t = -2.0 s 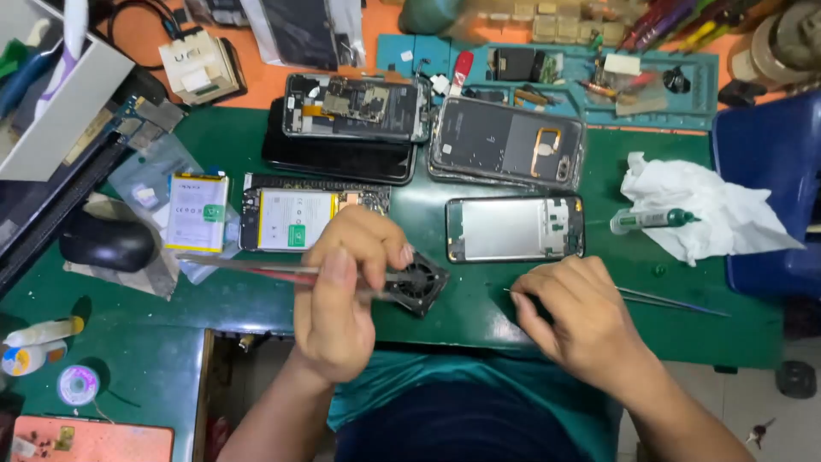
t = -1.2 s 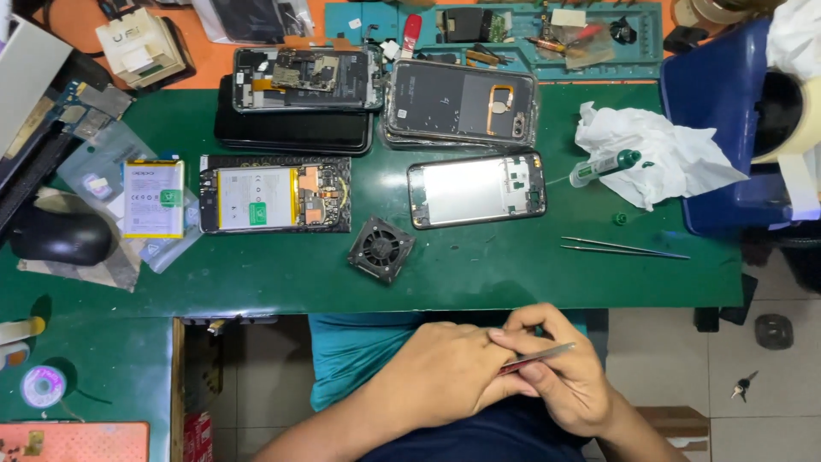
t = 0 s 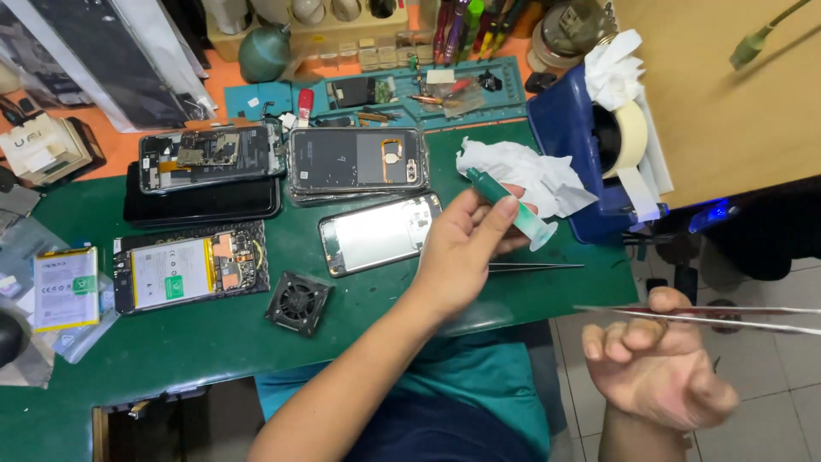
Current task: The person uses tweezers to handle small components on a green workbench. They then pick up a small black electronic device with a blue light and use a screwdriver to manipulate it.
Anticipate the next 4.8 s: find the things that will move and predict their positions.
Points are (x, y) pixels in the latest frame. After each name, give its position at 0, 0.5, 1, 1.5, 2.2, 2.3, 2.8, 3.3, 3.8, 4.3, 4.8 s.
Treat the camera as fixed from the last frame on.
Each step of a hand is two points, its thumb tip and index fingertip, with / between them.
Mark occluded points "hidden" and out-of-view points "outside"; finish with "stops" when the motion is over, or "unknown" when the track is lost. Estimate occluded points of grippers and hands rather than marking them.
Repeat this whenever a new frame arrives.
red-gripped metal tweezers: (712, 317) (657, 290) hidden hidden hidden hidden hidden (642, 307) (561, 294) (549, 377) (442, 362)
slim silver tweezers: (532, 267) (532, 267) (532, 267) (532, 267) (532, 267) (532, 267) (532, 267) (532, 267) (518, 270) (481, 338) (293, 374)
green syringe: (511, 208) (571, 246) (585, 255) (590, 260) (591, 259) (590, 259) (586, 258) (517, 202) (499, 206) (489, 210) (489, 210)
left hand: (510, 205)/(521, 190) (584, 258)/(580, 232) (595, 271)/(597, 244) (603, 276)/(606, 251) (603, 276)/(604, 252) (600, 276)/(601, 252) (598, 275)/(597, 251) (536, 216)/(534, 196) (489, 223)/(494, 183) (458, 381)/(470, 365) (313, 392)/(315, 376)
right hand: (700, 380)/(658, 301) (656, 277)/(628, 262) (613, 269)/(598, 258) (608, 274)/(595, 258) (607, 275)/(595, 259) (606, 276)/(595, 260) (603, 275)/(593, 259) (665, 293)/(643, 299) (544, 276)/(542, 267) (526, 351)/(519, 343) (423, 336)/(418, 322)

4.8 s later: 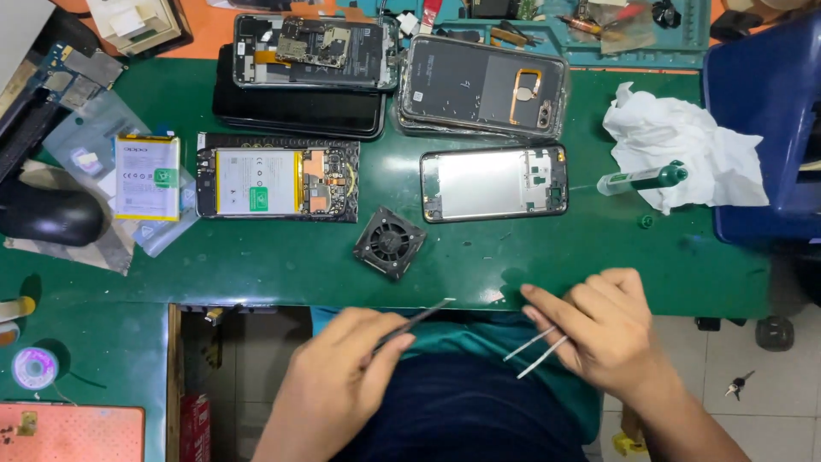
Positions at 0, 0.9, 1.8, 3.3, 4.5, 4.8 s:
red-gripped metal tweezers: (549, 341) (512, 300) (513, 298) outside (811, 263) (792, 274)
slim silver tweezers: (404, 327) (429, 287) (429, 281) (446, 292) (444, 291) (440, 289)
left hand: (406, 343)/(406, 326) (452, 294)/(458, 282) (460, 287)/(458, 276) (465, 290)/(463, 284) stops
right hand: (529, 308)/(526, 292) (498, 271)/(487, 249) (499, 268)/(488, 251) (798, 245)/outside (770, 226)/(788, 203) (773, 262)/(800, 236)

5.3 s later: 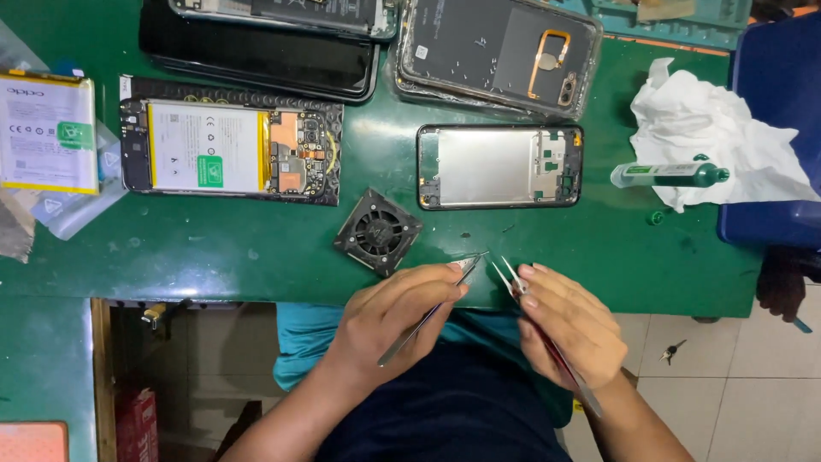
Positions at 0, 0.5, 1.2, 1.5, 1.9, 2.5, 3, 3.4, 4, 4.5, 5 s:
red-gripped metal tweezers: (546, 336) (528, 328) (525, 322) stops
right hand: (523, 322)/(522, 300) (510, 314)/(509, 293) stops

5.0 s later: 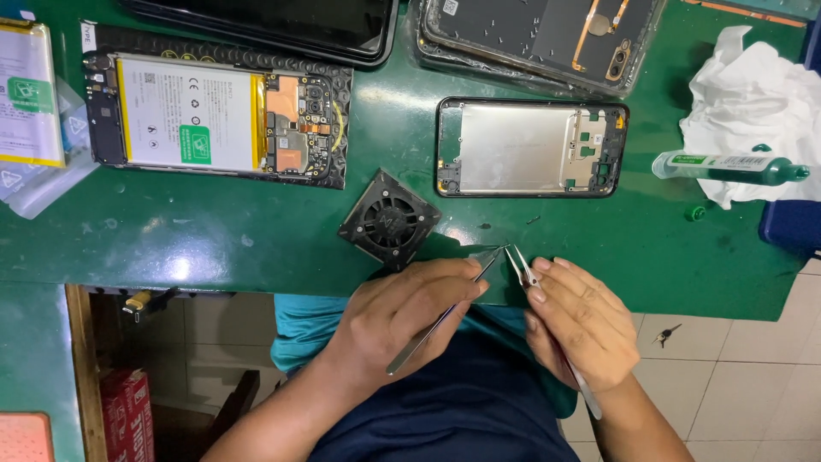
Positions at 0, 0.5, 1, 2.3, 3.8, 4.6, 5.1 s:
red-gripped metal tweezers: (554, 334) (554, 332) (554, 332) (555, 333) (697, 258) stops
slim silver tweezers: (444, 313) (444, 312) (445, 312) (445, 313) outside (431, 344) (445, 328)
small black UV lamp with fan: (389, 219) (389, 219) (389, 219) (389, 219) (389, 219) (563, 253) (554, 235)
left hand: (470, 293)/(479, 284) (470, 293)/(479, 284) (470, 294)/(478, 285) (471, 299)/(480, 285) (378, 421)/(359, 443) (464, 330)/(471, 335) (477, 298)/(481, 307)
right hand: (527, 313)/(531, 294) (529, 313)/(532, 292) (528, 312)/(530, 292) (529, 312)/(531, 291) (539, 311)/(566, 269) (555, 308)/(602, 249) (538, 285)/(585, 230)

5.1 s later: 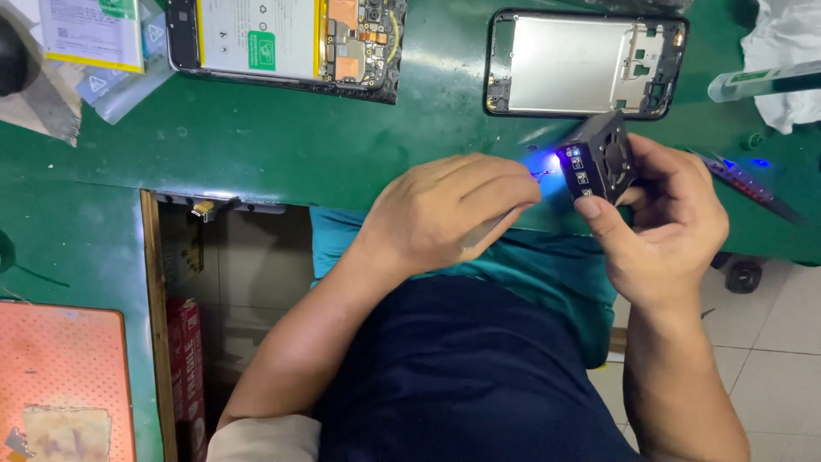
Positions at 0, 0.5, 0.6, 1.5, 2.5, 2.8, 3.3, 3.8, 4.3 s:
slim silver tweezers: (494, 221) (497, 220) (498, 220) (498, 225) (497, 221) (497, 226) (502, 225) (509, 223) (513, 219)
left hand: (526, 193)/(531, 196) (528, 188)/(538, 180) (528, 190)/(536, 182) (530, 200)/(537, 190) (528, 195)/(537, 188) (532, 196)/(538, 188) (530, 196)/(539, 182) (519, 198)/(541, 180) (506, 193)/(535, 185)
right hand: (582, 198)/(633, 143) (589, 200)/(629, 143) (588, 201)/(627, 144) (581, 208)/(623, 148) (581, 209)/(623, 147) (578, 207)/(618, 147) (568, 213)/(620, 147) (565, 218)/(618, 145) (566, 216)/(610, 147)

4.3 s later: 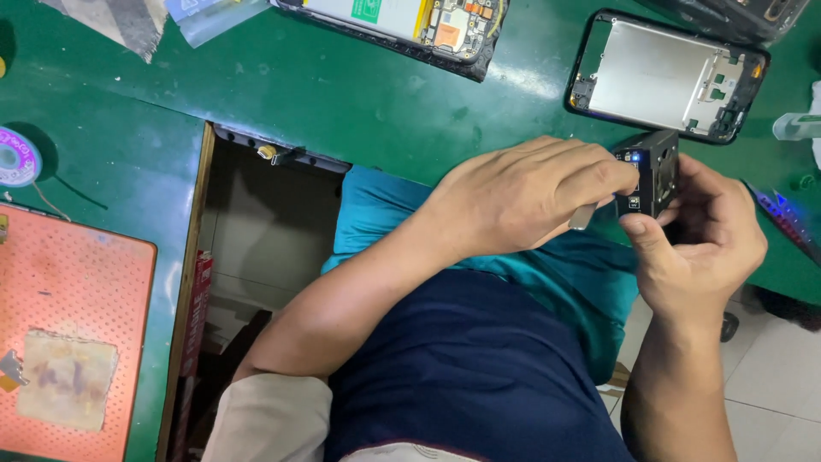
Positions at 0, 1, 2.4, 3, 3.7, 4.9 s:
small black UV lamp with fan: (647, 176) (654, 177) (655, 178) (657, 178) (654, 181) (694, 184)
left hand: (578, 188)/(621, 181) (619, 194)/(630, 184) (609, 202)/(625, 183) (599, 204)/(622, 195) (598, 203)/(619, 193) (617, 200)/(643, 196)
right hand: (631, 220)/(680, 162) (624, 221)/(689, 161) (645, 211)/(681, 163) (646, 212)/(679, 165) (657, 233)/(717, 165) (543, 294)/(591, 328)

